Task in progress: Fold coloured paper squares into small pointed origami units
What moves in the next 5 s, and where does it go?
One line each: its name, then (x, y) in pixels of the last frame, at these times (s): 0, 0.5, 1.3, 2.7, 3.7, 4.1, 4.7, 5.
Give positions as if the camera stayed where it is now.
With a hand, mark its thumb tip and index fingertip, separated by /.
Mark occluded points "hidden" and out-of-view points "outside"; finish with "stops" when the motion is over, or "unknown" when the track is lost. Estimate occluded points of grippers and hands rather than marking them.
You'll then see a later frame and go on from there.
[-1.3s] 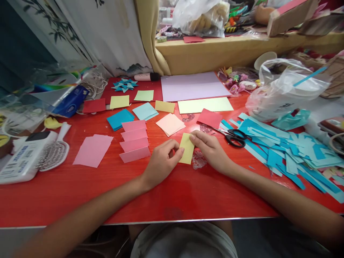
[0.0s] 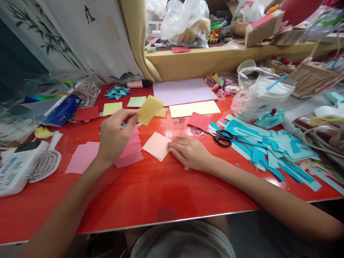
yellow folded paper: (150, 110) (159, 118) stops
peach paper square: (157, 145) (157, 148) (183, 150) (186, 145) (182, 144) (179, 135) (174, 131) (174, 133)
peach paper square: (158, 148) (158, 150) (184, 151) (186, 146) (181, 147) stops
left hand: (137, 116)/(143, 114) (152, 113)/(153, 113) (181, 160)/(176, 146) (179, 151)/(176, 149) (174, 147)/(176, 145) (175, 144)/(179, 137) (170, 134)/(167, 142) (170, 135)/(168, 128)
right hand: (171, 149)/(167, 150) (171, 154)/(168, 155) (191, 122)/(184, 135) (191, 121)/(185, 132) (184, 125)/(182, 136) (184, 131)/(184, 117) (184, 129)/(177, 121) (178, 137)/(178, 130)

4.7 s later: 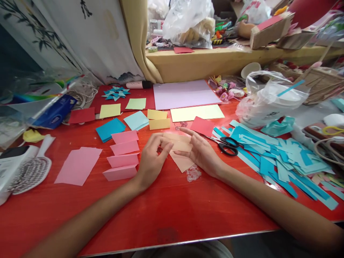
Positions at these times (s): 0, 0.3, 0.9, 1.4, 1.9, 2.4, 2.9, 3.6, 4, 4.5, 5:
peach paper square: (177, 143) (177, 144) (179, 144) (178, 144) (178, 145) (178, 147) (181, 151) (175, 158) (177, 145) (165, 133) (163, 134)
peach paper square: (183, 159) (183, 159) (183, 159) (183, 159) (183, 159) (183, 159) (183, 159) (183, 159) (183, 159) (183, 159) (189, 151)
left hand: (172, 143)/(168, 152) (172, 144)/(170, 136) (173, 146)/(171, 138) (174, 146)/(171, 137) (175, 146)/(172, 138) (174, 147)/(173, 139) (175, 148)/(172, 153) (172, 145)/(172, 151) (170, 146)/(170, 151) (153, 131)/(155, 134) (173, 154)/(174, 147)
right hand: (188, 138)/(180, 128) (181, 146)/(180, 138) (181, 145)/(182, 138) (180, 145)/(181, 139) (181, 146)/(182, 140) (181, 147)/(181, 139) (184, 144)/(186, 135) (176, 156)/(173, 154) (184, 141)/(183, 146) (197, 127)/(195, 132) (185, 145)/(187, 135)

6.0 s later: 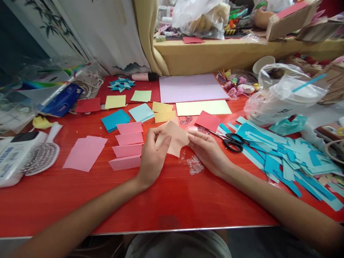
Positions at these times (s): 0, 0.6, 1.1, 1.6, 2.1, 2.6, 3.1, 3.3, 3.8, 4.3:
peach paper square: (173, 138) (183, 141) (186, 138) (182, 152) (181, 151) (181, 152) (181, 152) stops
left hand: (170, 137)/(166, 135) (173, 145)/(180, 144) (188, 163)/(194, 156) (178, 143)/(180, 134) (178, 142)/(181, 133) (177, 142)/(181, 135) (178, 143)/(181, 135) (178, 143)/(181, 135) (176, 143)/(178, 136) (177, 139)/(175, 145)
right hand: (189, 136)/(182, 132) (189, 135)/(184, 138) (191, 136)/(189, 144) (183, 143)/(183, 150) (182, 144)/(179, 146) (183, 143)/(179, 147) (182, 143)/(177, 144) (182, 144)/(177, 145) (182, 144)/(177, 146) (182, 144)/(178, 148)

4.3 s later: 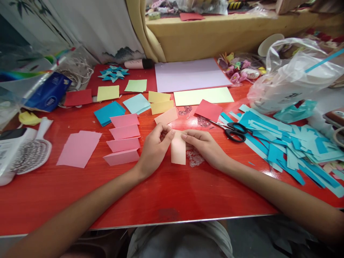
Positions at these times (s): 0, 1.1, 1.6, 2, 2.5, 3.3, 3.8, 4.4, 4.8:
peach paper square: (178, 147) (192, 125) (181, 142) (181, 147) (184, 141) (179, 141) (183, 144) (185, 145) (185, 146)
left hand: (175, 131)/(173, 137) (180, 139)/(177, 145) (176, 132)/(174, 123) (184, 138)/(181, 124) (185, 140)/(186, 120) (172, 131)/(169, 129) (174, 140)/(180, 136) (177, 145)/(183, 143) (178, 146)/(183, 145)
right hand: (180, 136)/(177, 140) (201, 116)/(197, 122) (191, 122)/(184, 117) (183, 136)/(183, 119) unknown

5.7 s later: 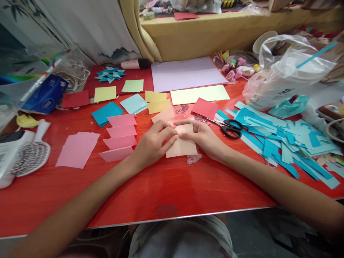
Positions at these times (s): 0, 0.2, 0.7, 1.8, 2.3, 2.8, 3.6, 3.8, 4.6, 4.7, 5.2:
peach paper square: (181, 141) (180, 140) (179, 149) (182, 142) (183, 140) (182, 140) (181, 137) (175, 124) (178, 123) (178, 120) (179, 125)
left hand: (175, 138)/(177, 136) (174, 134)/(177, 134) (176, 135)/(174, 137) (174, 132)/(176, 135) (174, 132)/(173, 140) (173, 131)/(172, 139) (170, 125)/(168, 135) (161, 121)/(163, 131) (174, 139)/(175, 123) (176, 143)/(178, 125) (169, 138)/(177, 128)
right hand: (179, 135)/(175, 125) (179, 134)/(176, 122) (178, 143)/(171, 124) (180, 136)/(176, 113) (184, 127)/(176, 126) (187, 129)/(174, 129) (186, 124)/(178, 116) (180, 136)/(172, 130) (175, 137)/(180, 142) (178, 133)/(180, 130) (183, 136)/(183, 137)

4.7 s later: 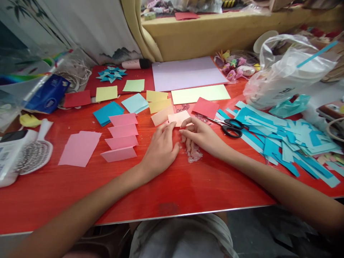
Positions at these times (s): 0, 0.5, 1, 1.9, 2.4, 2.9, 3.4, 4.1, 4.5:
left hand: (177, 142)/(179, 124) (170, 137)/(178, 127) (174, 134)/(180, 133) (175, 130)/(173, 131) (173, 129)/(172, 133) (173, 130)/(172, 134) (172, 131)/(171, 133) (173, 132)/(173, 132) (173, 133)/(174, 134)
right hand: (179, 132)/(181, 129) (184, 136)/(184, 136) (184, 128)/(186, 127) (183, 127)/(177, 123) (182, 129)/(175, 125) (181, 131)/(177, 128) (177, 133)/(175, 134) (177, 133)/(174, 138) (174, 140)/(175, 146)

